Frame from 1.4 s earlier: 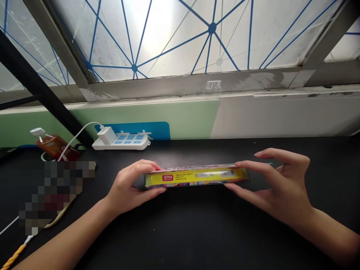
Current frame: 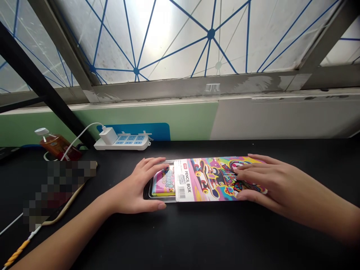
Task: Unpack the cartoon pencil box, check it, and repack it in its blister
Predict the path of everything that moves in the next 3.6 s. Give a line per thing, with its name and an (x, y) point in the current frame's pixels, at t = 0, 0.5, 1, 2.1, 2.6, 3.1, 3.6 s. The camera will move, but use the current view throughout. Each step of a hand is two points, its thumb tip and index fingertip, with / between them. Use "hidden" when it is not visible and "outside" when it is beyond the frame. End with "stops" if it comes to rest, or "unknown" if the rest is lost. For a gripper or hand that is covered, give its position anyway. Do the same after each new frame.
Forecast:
cartoon pencil box: (164, 184) (182, 180) (184, 173) (191, 170) (196, 172) (190, 171) (191, 172)
clear plastic blister tray: (163, 197) (181, 188) (183, 179) (197, 170) (201, 173) (196, 171) (195, 173)
cartoon printed backing card: (225, 178) (254, 178) (252, 173) hidden (214, 227) (204, 227) (204, 227)
left hand: (163, 205)/(170, 166) (160, 202)/(168, 167) (166, 194)/(173, 170) (159, 176)/(170, 161) (161, 182)/(172, 175) (161, 182)/(169, 181) (162, 218)/(175, 176)
right hand: (235, 193)/(228, 179) (224, 204)/(215, 178) (219, 187)/(203, 174) unknown

